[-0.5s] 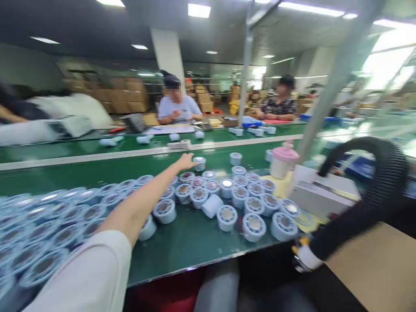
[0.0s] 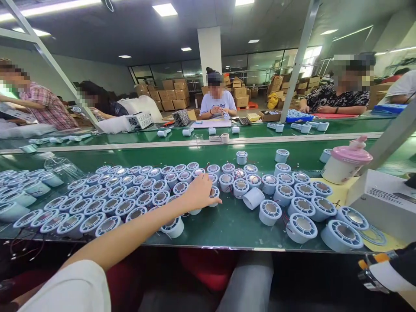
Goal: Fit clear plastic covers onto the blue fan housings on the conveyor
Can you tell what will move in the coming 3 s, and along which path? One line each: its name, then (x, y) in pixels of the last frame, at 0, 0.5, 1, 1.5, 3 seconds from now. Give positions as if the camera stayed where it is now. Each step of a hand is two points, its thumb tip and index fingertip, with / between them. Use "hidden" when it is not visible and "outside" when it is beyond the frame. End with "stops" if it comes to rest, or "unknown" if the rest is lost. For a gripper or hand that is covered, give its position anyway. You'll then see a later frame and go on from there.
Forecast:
blue fan housing: (211, 196) (250, 269) (279, 291) (289, 295) outside
clear plastic cover: hidden outside outside (308, 306) outside
left hand: (222, 203)/(212, 194) (255, 242)/(260, 268) outside/(298, 283) outside/(297, 274) outside/(320, 299)

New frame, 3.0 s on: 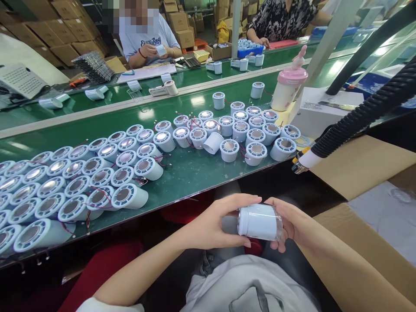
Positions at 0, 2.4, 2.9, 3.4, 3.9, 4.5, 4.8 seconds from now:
blue fan housing: (258, 222) (196, 99) stops
blue fan housing: hidden (139, 177) (170, 191) (172, 207) (231, 216) (236, 207) (242, 206)
clear plastic cover: hidden hidden hidden hidden (275, 218) (254, 210) (254, 208)
left hand: (253, 251)/(263, 201) (136, 158)/(132, 157) (183, 196)/(175, 187) (172, 186)/(181, 196) (239, 195)/(241, 207) (247, 232)/(246, 196) (248, 228)/(246, 191)

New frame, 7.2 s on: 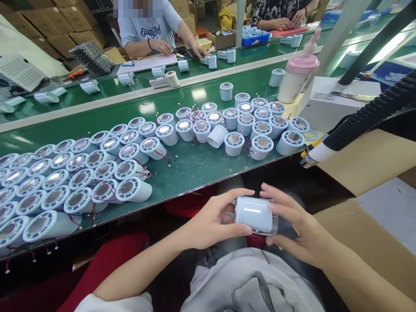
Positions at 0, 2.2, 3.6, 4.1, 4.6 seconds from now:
blue fan housing: (254, 215) (249, 83) stops
blue fan housing: (234, 144) (234, 144) (239, 210) (259, 237) (263, 224)
clear plastic cover: hidden hidden hidden (298, 240) (285, 233)
blue fan housing: (217, 136) hidden (271, 253) stops

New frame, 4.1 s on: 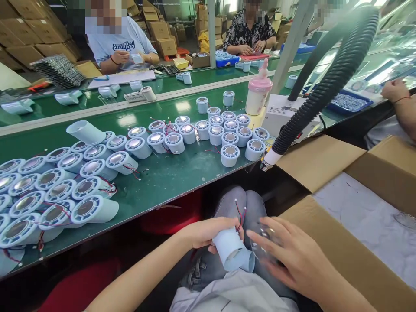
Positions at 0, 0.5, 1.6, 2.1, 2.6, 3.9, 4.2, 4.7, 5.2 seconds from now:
blue fan housing: (229, 247) (234, 230) (238, 233) (239, 237) (242, 237) (244, 241) (247, 235) (249, 239) (255, 235)
clear plastic cover: (265, 244) (251, 239) (246, 235) (249, 237) (249, 238) (243, 242) (247, 236) (250, 240) (256, 237)
left hand: (244, 219)/(244, 243) (244, 263)/(239, 217) (234, 271)/(237, 211) (233, 276)/(238, 214) (232, 277)/(240, 215) (234, 276)/(241, 211) (236, 271)/(231, 204) (244, 276)/(239, 219) (244, 260)/(245, 217)
right hand: (273, 252)/(253, 234) (247, 229)/(250, 245) (250, 243)/(242, 221) (251, 222)/(245, 222) (248, 211)/(247, 234) (249, 263)/(239, 224) (255, 261)/(243, 212) (264, 264)/(250, 212) (262, 261)/(263, 227)

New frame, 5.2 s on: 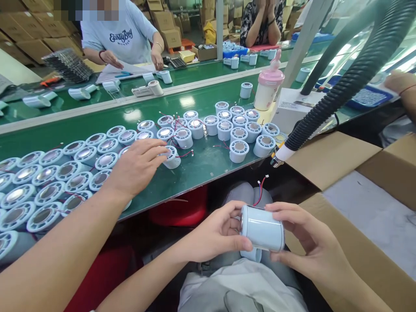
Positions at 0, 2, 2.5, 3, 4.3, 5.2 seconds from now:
blue fan housing: (262, 229) (197, 87) stops
blue fan housing: (252, 254) (252, 254) (242, 245) (234, 238) (233, 205) (246, 209)
clear plastic cover: hidden hidden hidden (316, 248) (255, 214) (259, 212)
left hand: (257, 251)/(254, 210) (246, 196)/(245, 196) (251, 254)/(249, 254) (232, 223)/(241, 233) (244, 219)/(240, 196) (249, 233)/(249, 190)

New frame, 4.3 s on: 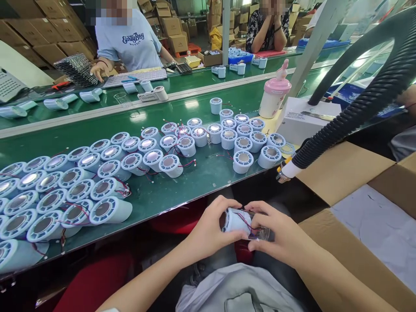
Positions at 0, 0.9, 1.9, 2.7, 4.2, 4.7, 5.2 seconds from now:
blue fan housing: (237, 223) (251, 230) (255, 236) (254, 235) hidden (190, 101) (190, 101)
clear plastic cover: (260, 231) (265, 232) (271, 238) (266, 236) hidden hidden hidden
blue fan housing: (171, 166) (171, 166) (171, 166) (171, 166) (171, 166) (169, 170) (212, 202)
left hand: (249, 238)/(245, 211) (255, 258)/(255, 206) (255, 267)/(258, 212) (256, 262)/(256, 212) unknown
right hand: (253, 235)/(254, 237) (267, 246)/(260, 224) (271, 224)/(263, 222) (281, 235)/(253, 217) unknown

